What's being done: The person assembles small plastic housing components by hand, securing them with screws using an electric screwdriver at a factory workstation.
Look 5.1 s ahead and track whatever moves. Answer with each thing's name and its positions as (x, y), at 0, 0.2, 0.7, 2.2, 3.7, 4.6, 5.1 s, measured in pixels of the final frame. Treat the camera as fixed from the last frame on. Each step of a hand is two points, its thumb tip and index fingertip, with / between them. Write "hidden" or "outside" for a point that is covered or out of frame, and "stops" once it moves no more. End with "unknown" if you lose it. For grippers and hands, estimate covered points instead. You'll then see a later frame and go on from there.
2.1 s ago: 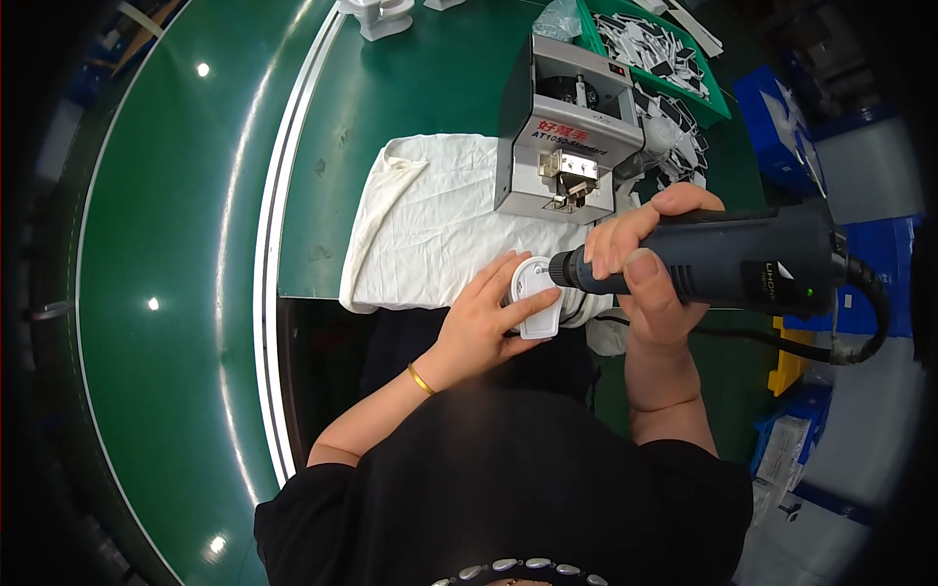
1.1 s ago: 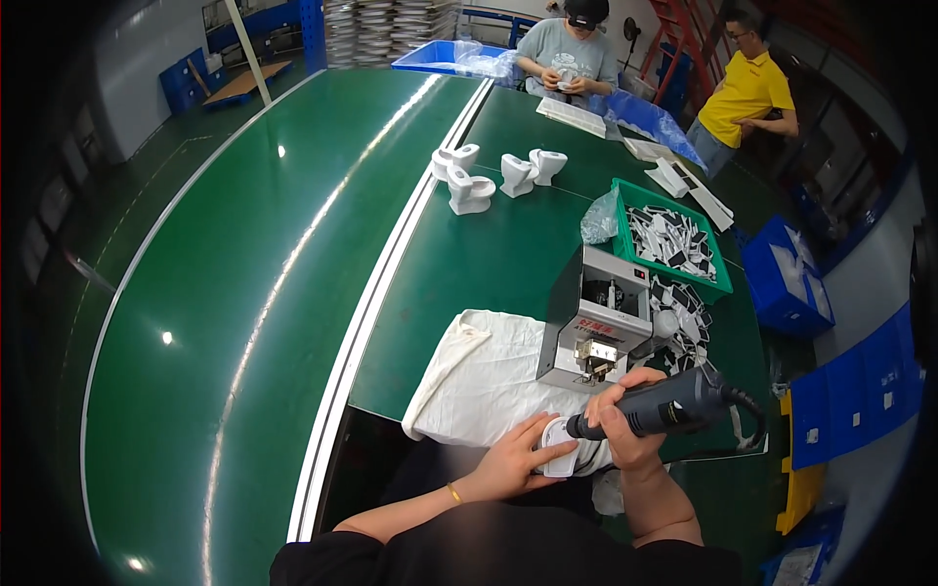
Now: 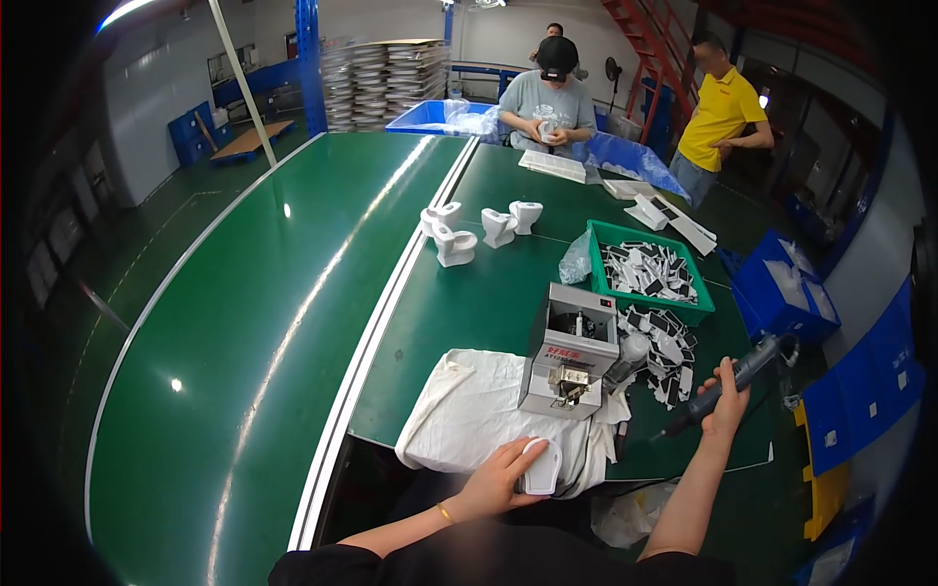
dark electric screwdriver: (728, 381) (712, 403) (694, 412) stops
white toilet-shaped plastic housing: (538, 466) (538, 463) (541, 470) (457, 404) (356, 275) stops
left hand: (544, 493)/(546, 443) (542, 490)/(547, 442) (542, 497)/(545, 446) (440, 420)/(433, 398) (481, 362)/(461, 321) (480, 222)/(466, 211) (488, 274)/(482, 271)
right hand: (726, 360)/(733, 359) (703, 383)/(714, 385) (694, 394)/(702, 392) (501, 439)/(501, 411) (492, 442)/(492, 431) (502, 444)/(500, 436) (491, 442)/(490, 435)

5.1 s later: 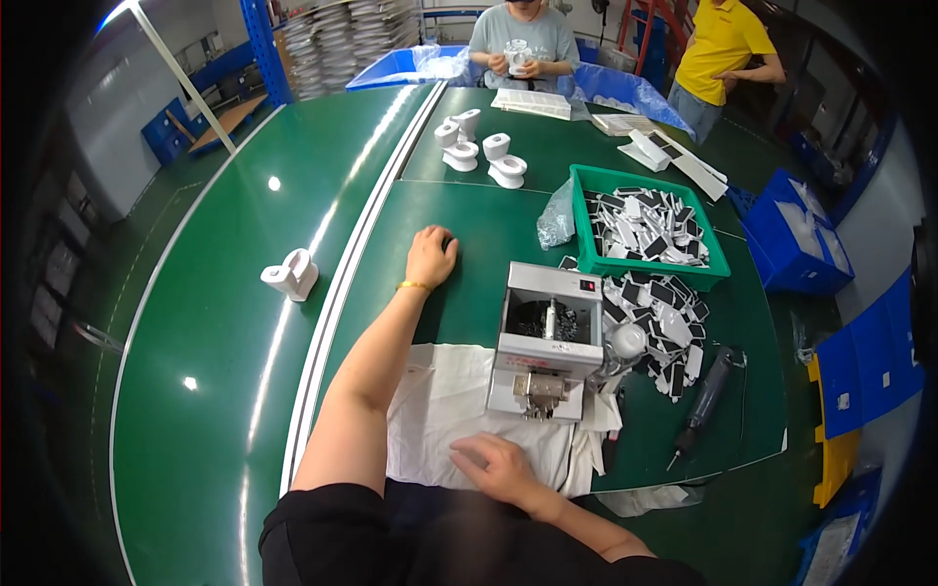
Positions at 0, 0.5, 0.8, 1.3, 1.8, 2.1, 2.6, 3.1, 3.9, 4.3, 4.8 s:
white toilet-shaped plastic housing: outside outside outside outside (210, 585) outside (547, 488) (533, 493) (519, 490) (513, 496) (523, 486)
flat white battery cover: hidden hidden hidden hidden hidden hidden hidden hidden (553, 504) (514, 517) (521, 513)
left hand: (454, 242)/(447, 239) (429, 313)/(430, 308) (457, 346)/(455, 343) (362, 382)/(354, 390) (215, 568)/(189, 558) (255, 469)/(248, 450) (545, 532)/(515, 448) (518, 514)/(501, 435) (502, 454)/(520, 436) (515, 471)/(527, 451) (519, 507)/(525, 445)
right hand: (455, 456)/(456, 446) (448, 452)/(451, 442) (459, 449)/(458, 440) (474, 428)/(473, 423) (468, 437)/(468, 430) (468, 452)/(467, 440) (555, 492)/(570, 446) (597, 466)/(599, 448) (576, 500)/(581, 464) (525, 510)/(529, 503) (531, 502)/(546, 440)

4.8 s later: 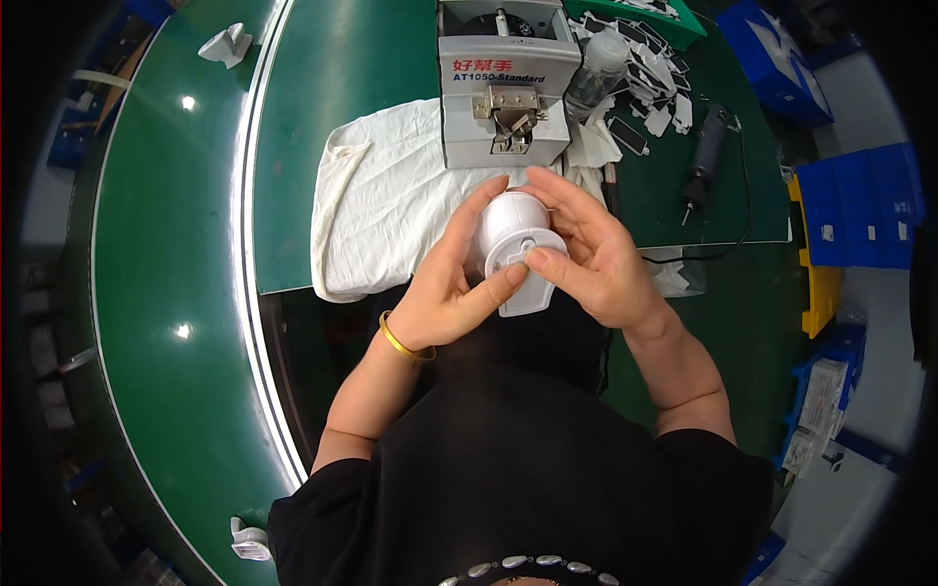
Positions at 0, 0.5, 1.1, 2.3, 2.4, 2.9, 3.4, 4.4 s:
dark electric screwdriver: (705, 155) (705, 155) (713, 141) (657, 113) (650, 133) (625, 139) (615, 134) (710, 168)
white toilet-shaped plastic housing: (517, 249) (539, 260) (490, 240) (493, 251) (492, 250) (495, 250) (500, 247) (167, 178)
flat white battery cover: (525, 281) (540, 272) (496, 250) (503, 262) (503, 261) (505, 261) (510, 259) hidden
left hand: (520, 268)/(505, 185) (554, 319)/(528, 184) (513, 295)/(504, 216) (510, 291)/(510, 227) (509, 292)/(509, 228) (510, 291)/(509, 228) (513, 289)/(513, 224) (235, 165)/(211, 168)
right hand: (534, 260)/(532, 173) (554, 245)/(555, 165) (716, 118)/(695, 104) (541, 125)/(563, 39) (526, 150)/(549, 63) (511, 155)/(534, 82) (501, 156)/(519, 90) (726, 140)/(716, 134)

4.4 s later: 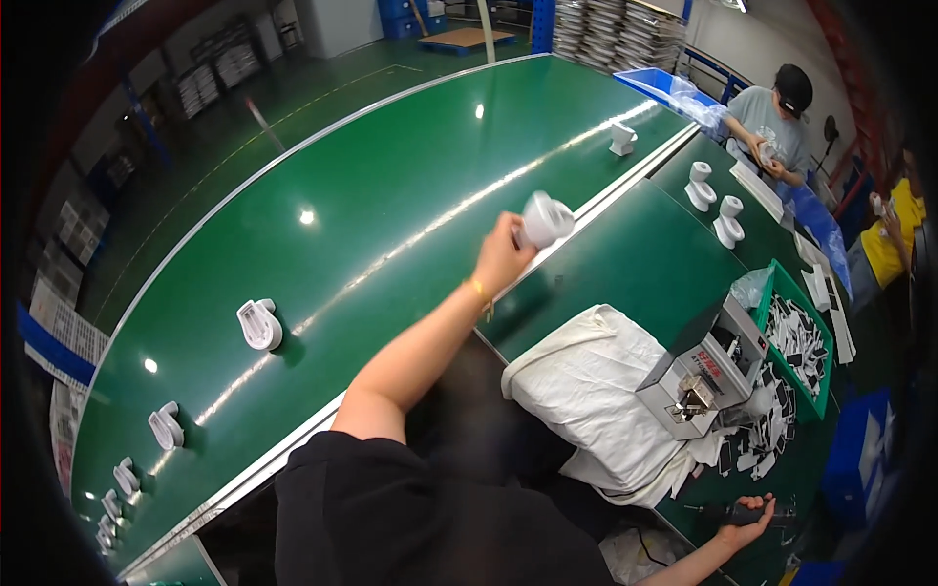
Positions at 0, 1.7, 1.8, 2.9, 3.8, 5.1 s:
dark electric screwdriver: (747, 513) (755, 492) stops
white toilet-shaped plastic housing: (544, 221) (641, 229) stops
white toilet-shaped plastic housing: (259, 324) (287, 309) (285, 308) (657, 435) (661, 443) (636, 457)
flat white battery cover: hidden (717, 454) (719, 453) (664, 451) (638, 458) (621, 462)
left hand: (537, 245)/(523, 225) (284, 274)/(275, 272) (286, 273)/(275, 271) (624, 448)/(660, 392) (635, 455)/(655, 386) (600, 492)/(643, 416)
right hand: (773, 500)/(770, 493) (714, 464)/(724, 461) (714, 463)/(724, 460) (680, 456)/(699, 438) (655, 456)/(675, 416) (762, 495)/(760, 482)

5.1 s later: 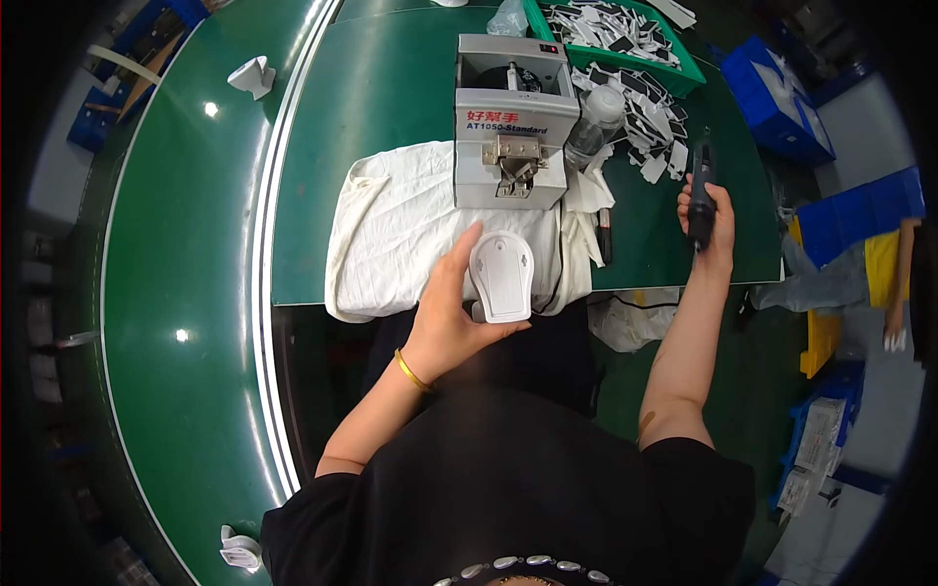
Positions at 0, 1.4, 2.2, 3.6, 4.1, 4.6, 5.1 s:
dark electric screwdriver: (702, 190) (619, 195) (594, 186) (685, 195) (699, 195) stops
white toilet-shaped plastic housing: (501, 275) (497, 283) (498, 284) (443, 275) (211, 177) (232, 119) (232, 119)
white toilet-shaped plastic housing: (240, 549) (240, 549) (240, 549) (240, 549) (240, 549) (240, 549) (193, 410)
left hand: (518, 323)/(475, 224) (512, 326)/(520, 271) (514, 325)/(520, 272) (400, 295)/(405, 262) (236, 190)/(223, 196) (227, 235)/(194, 232) (190, 407)/(184, 393)
right hand: (705, 187)/(691, 175) (534, 199)/(558, 122) (514, 202)/(540, 141) (685, 177)/(696, 179) (705, 176)/(726, 169) (554, 212)/(552, 189) (476, 254)/(470, 229)

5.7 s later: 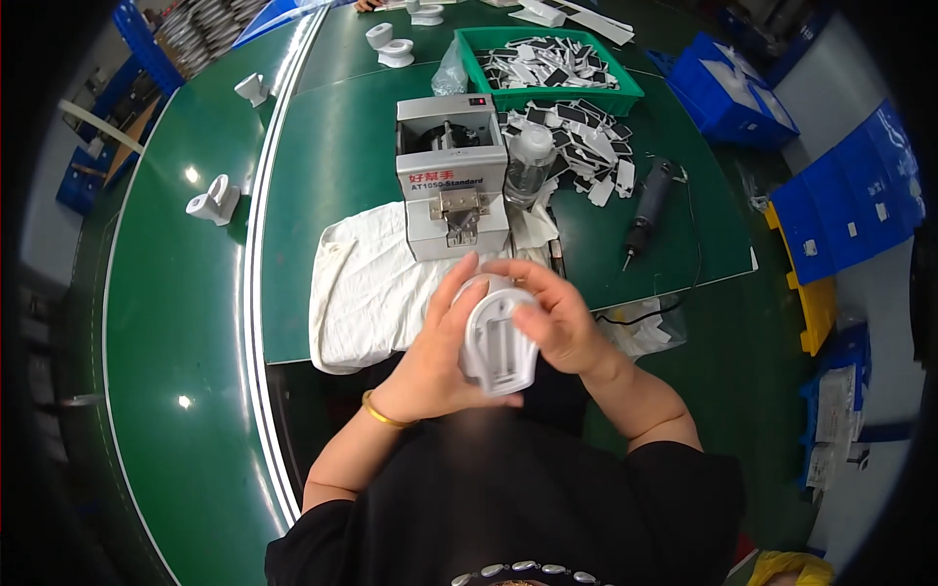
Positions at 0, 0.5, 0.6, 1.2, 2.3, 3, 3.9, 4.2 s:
dark electric screwdriver: (648, 208) (648, 208) (648, 208) (648, 208) (648, 208) (657, 209) (510, 114) (484, 118)
white toilet-shaped plastic housing: (498, 337) (464, 308) (463, 307) (467, 317) (466, 316) (479, 332) (457, 324) (465, 323)
flat white battery cover: hidden (577, 150) (578, 144) (481, 321) (472, 336) (482, 340) (463, 331) (468, 332)
left hand: (510, 390)/(478, 269) (498, 360)/(456, 262) (499, 359)/(454, 260) (493, 358)/(464, 269) (465, 332)/(460, 271) (502, 391)/(473, 280) (481, 364)/(463, 303) (482, 367)/(473, 311)
right hand: (512, 316)/(488, 267) (579, 155)/(579, 144) (588, 150)/(586, 139) (477, 311)/(476, 286) (478, 317)/(483, 241) (639, 185)/(668, 182) (456, 161)/(468, 91) (442, 180)/(446, 83)

